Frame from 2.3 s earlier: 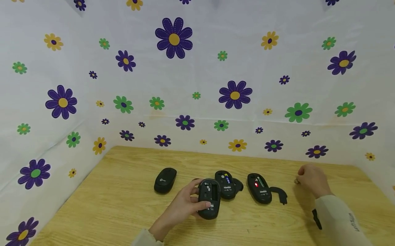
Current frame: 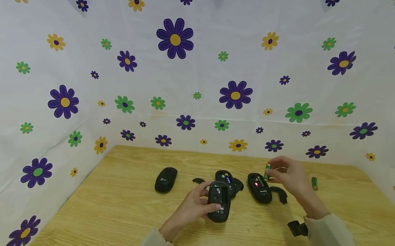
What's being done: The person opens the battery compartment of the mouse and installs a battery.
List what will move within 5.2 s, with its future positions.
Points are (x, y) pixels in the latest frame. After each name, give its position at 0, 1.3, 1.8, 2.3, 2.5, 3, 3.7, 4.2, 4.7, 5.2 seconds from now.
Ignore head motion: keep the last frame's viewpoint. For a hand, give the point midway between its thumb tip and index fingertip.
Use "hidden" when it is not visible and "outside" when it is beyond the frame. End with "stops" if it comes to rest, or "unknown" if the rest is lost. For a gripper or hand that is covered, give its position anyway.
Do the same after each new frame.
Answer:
black wireless mouse: (219, 202) (227, 204) (228, 203) (227, 203) (228, 203) (228, 201) (229, 199) (231, 201) (232, 205) (233, 204)
green AA battery: (267, 172) (243, 182) (238, 186) (233, 191) (233, 192) (233, 194) (234, 191) (236, 194) (237, 198) (238, 198)
left hand: (219, 191) (227, 193) (227, 192) (227, 192) (227, 191) (227, 190) (228, 188) (230, 189) (231, 192) (231, 193)
right hand: (266, 166) (245, 174) (239, 176) (233, 180) (232, 181) (232, 181) (232, 179) (234, 181) (235, 185) (235, 185)

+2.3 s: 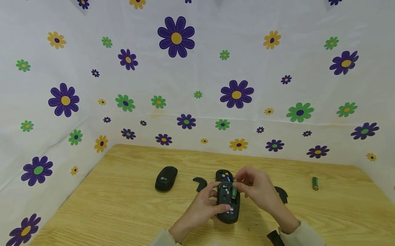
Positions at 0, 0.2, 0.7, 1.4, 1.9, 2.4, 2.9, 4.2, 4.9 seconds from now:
black wireless mouse: (228, 202) (228, 202) (229, 200) (230, 198) (232, 200) (233, 204) (233, 204) (231, 207) (215, 188)
green AA battery: (234, 191) (234, 192) (234, 194) (235, 191) (237, 193) (238, 197) (239, 197) (237, 201) (220, 181)
left hand: (227, 191) (227, 191) (228, 189) (228, 187) (231, 189) (231, 192) (232, 193) (230, 194) (212, 181)
right hand: (234, 180) (233, 180) (232, 180) (232, 179) (234, 181) (235, 184) (235, 185) (233, 188) (224, 183)

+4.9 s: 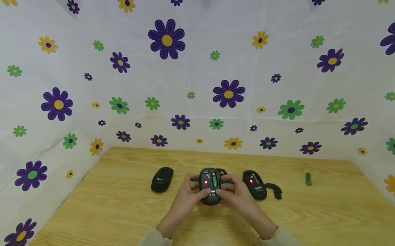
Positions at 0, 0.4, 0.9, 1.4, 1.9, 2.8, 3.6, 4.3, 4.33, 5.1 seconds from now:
black wireless mouse: (210, 187) (204, 181) (189, 179) (181, 182) stops
green AA battery: (214, 180) (208, 175) (193, 173) (186, 177) (187, 176) hidden (186, 176) stops
black wireless mouse with logo: (162, 180) (162, 180) (162, 180) (162, 180) (162, 180) (162, 177) (161, 177) (161, 176) (161, 176) (156, 174)
left hand: (207, 180) (201, 179) (185, 178) (177, 182) (178, 180) (165, 174) (157, 171) (160, 172) (160, 172) (157, 169)
right hand: (219, 181) (213, 180) (198, 178) (190, 181) (190, 180) (186, 176) (165, 175) (156, 180) (155, 180) (163, 176)

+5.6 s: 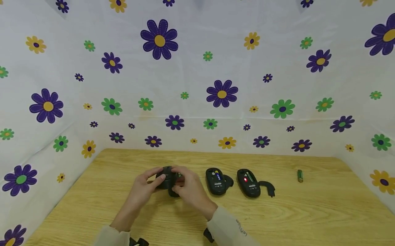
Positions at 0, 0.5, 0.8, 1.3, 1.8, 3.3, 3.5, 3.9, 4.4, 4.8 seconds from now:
black wireless mouse with logo: (167, 178) (185, 180) (193, 182) (214, 190) (218, 196) (223, 192) (221, 194) (221, 198) stops
black curved battery cover: hidden hidden hidden (216, 181) (222, 183) (226, 177) (225, 180) (225, 184) stops
left hand: (166, 171) (184, 176) (192, 180) (208, 187) (211, 188) (216, 180) (216, 184) (216, 186) (217, 188) (217, 189)
right hand: (174, 177) (192, 178) (200, 179) (220, 185) (226, 187) unknown

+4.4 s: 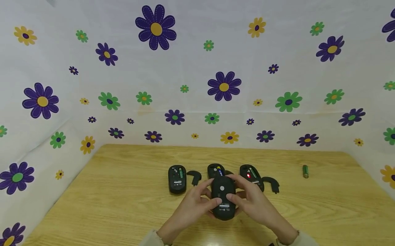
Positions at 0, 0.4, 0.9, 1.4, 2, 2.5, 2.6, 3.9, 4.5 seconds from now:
black curved battery cover: (228, 183) (228, 182) (227, 179) (244, 171) (248, 179) (261, 193) (262, 194) (268, 211) (268, 211)
right hand: (225, 183) (225, 183) (227, 180) (245, 176) (252, 177) (260, 190) (262, 192) (277, 197) (290, 177)

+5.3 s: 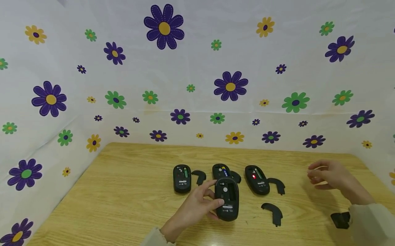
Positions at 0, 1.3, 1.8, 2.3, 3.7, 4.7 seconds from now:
green AA battery: hidden hidden hidden hidden (300, 166) (265, 178)

